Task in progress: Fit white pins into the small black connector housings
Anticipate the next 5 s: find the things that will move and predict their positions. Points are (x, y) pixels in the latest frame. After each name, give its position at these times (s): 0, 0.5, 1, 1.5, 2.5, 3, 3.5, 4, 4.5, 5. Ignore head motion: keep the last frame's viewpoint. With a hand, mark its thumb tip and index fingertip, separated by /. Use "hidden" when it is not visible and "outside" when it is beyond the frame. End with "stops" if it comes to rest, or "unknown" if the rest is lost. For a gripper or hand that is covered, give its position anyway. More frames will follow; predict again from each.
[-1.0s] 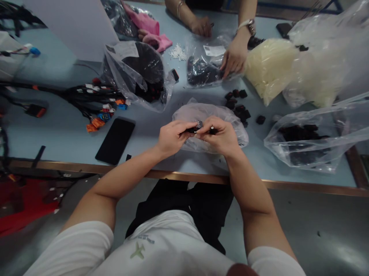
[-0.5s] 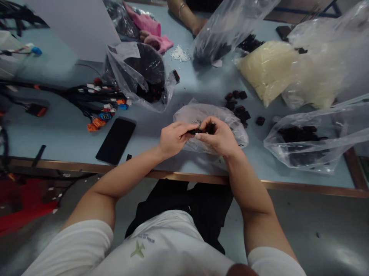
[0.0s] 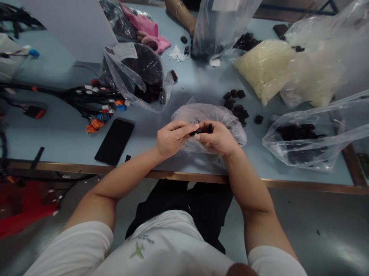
black pen-like insertion tool: (209, 128) (213, 128) (221, 125) (217, 128) (217, 129) (217, 130) (217, 131) (216, 132) (217, 128) (242, 109)
small black connector housing: (196, 130) (190, 127) (191, 128) (190, 128) (191, 128) (191, 130) (190, 129) (191, 130) (190, 127) (245, 113)
left hand: (193, 132)/(200, 128) (194, 130)/(194, 122) (195, 131)/(195, 123) (195, 131)/(195, 124) (195, 130)/(194, 124) (195, 131)/(196, 125) (195, 131)/(195, 124) (195, 131)/(196, 125) (194, 129)/(195, 122) (173, 108)/(177, 104)
right hand: (192, 137)/(198, 133) (206, 117)/(203, 125) (214, 117)/(209, 125) (203, 125)/(204, 129) (201, 125)/(203, 129) (200, 127)/(202, 130) (200, 129)/(201, 132) (200, 130)/(201, 133) (203, 126)/(199, 122) (237, 109)/(238, 108)

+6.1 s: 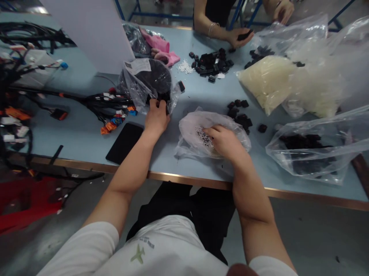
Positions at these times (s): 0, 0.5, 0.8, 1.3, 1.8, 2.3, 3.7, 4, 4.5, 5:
black pen-like insertion tool: hidden hidden hidden (222, 133) (217, 139) (214, 144) (218, 134) (215, 140) (212, 145) (212, 145)
small black connector housing: hidden (189, 118) (190, 125) (195, 130) (196, 132) (195, 130) (194, 129) (195, 131) stops
left hand: (171, 114)/(166, 105) (192, 124)/(188, 113) (194, 128)/(191, 117) (197, 133)/(192, 127) (201, 136)/(198, 130) (202, 135)/(198, 129) (200, 132)/(195, 126) (201, 136)/(198, 128) stops
right hand: (210, 134)/(201, 131) (206, 141)/(199, 138) (208, 139)/(203, 141) (212, 131)/(208, 130) (204, 133)/(201, 133) (202, 135)/(195, 132) (208, 132)/(205, 132) (203, 135)/(201, 135) stops

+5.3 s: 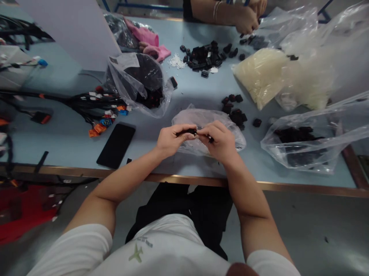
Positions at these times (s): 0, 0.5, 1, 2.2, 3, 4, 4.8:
black pen-like insertion tool: (208, 137) (208, 134) (218, 136) (216, 135) (214, 137) stops
right hand: (198, 133)/(197, 136) (193, 135)/(197, 135) (215, 128)/(205, 131) (201, 133)/(203, 134) (200, 133)/(202, 137) (200, 136)/(202, 138) (201, 136)/(202, 138)

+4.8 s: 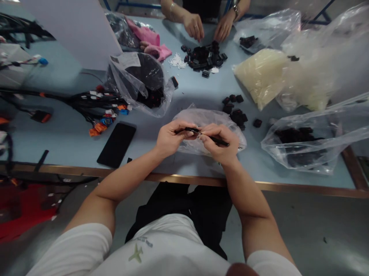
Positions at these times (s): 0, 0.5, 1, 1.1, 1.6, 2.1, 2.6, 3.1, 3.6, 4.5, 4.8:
black pen-like insertion tool: (216, 139) (217, 134) (249, 115) (245, 118) (226, 139) (223, 136) (221, 133) (219, 130) (215, 137) (210, 139) (204, 141)
small black connector housing: (190, 130) (192, 127) (244, 116) (240, 120) hidden hidden hidden hidden hidden hidden hidden
small black connector housing: hidden hidden hidden hidden hidden hidden (178, 112) (191, 128) (193, 132) (190, 132) (186, 128)
left hand: (197, 134)/(193, 128) (194, 130)/(194, 124) (168, 105)/(167, 102) (159, 102)/(160, 99) (154, 109)/(160, 107) (155, 108)/(158, 104) (185, 116)/(181, 108) (195, 133)/(190, 126) (198, 135)/(193, 129) (195, 133)/(195, 129) (191, 129)/(191, 126)
right hand: (201, 136)/(203, 138) (204, 130)/(200, 127) (241, 115)/(242, 114) (240, 118)/(242, 117) (215, 133)/(208, 138) (205, 139)/(201, 136) (205, 136)/(201, 136) (207, 126)/(202, 126) (200, 132)/(199, 132) (198, 132)/(194, 132) (193, 135)/(188, 127)

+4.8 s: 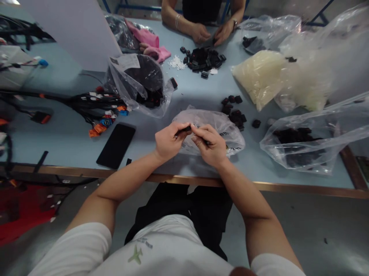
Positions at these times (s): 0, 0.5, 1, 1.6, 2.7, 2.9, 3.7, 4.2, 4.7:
black pen-like insertion tool: (204, 141) hidden hidden hidden hidden hidden (209, 137) (208, 138) (219, 129)
right hand: (193, 136)/(187, 127) (204, 134)/(201, 136) (203, 140)/(201, 143) (201, 137)/(201, 134) (203, 137)/(199, 138) (206, 135)/(199, 135) (198, 131)/(192, 132) (196, 134)/(189, 130) (229, 111)/(206, 124)

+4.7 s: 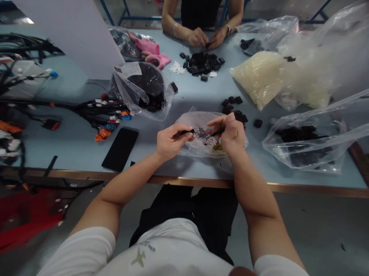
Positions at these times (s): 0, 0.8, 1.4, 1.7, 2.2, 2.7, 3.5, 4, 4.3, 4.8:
black pen-like insertion tool: (220, 130) (217, 132) (215, 134) (210, 137) (213, 134) (212, 136) (206, 137) (241, 116) (245, 126) hidden
small black connector housing: (189, 132) (189, 134) (190, 136) (188, 135) (189, 134) (189, 135) (189, 132) (236, 119) hidden hidden
left hand: (193, 135)/(191, 129) (196, 137)/(193, 131) (196, 138)/(193, 132) (194, 138)/(192, 132) (194, 137)/(191, 131) (194, 137)/(192, 132) (192, 135)/(189, 127) (153, 112)/(158, 107) (153, 116)/(157, 107) (152, 115)/(155, 110)
right hand: (228, 112)/(206, 125) (201, 130)/(201, 133) (200, 134)/(201, 137) (198, 136)/(198, 139) (199, 134)/(198, 136) (198, 134)/(198, 138) (194, 135)/(190, 131) (235, 112)/(237, 114) (231, 117)/(222, 124) (208, 135)/(201, 136)

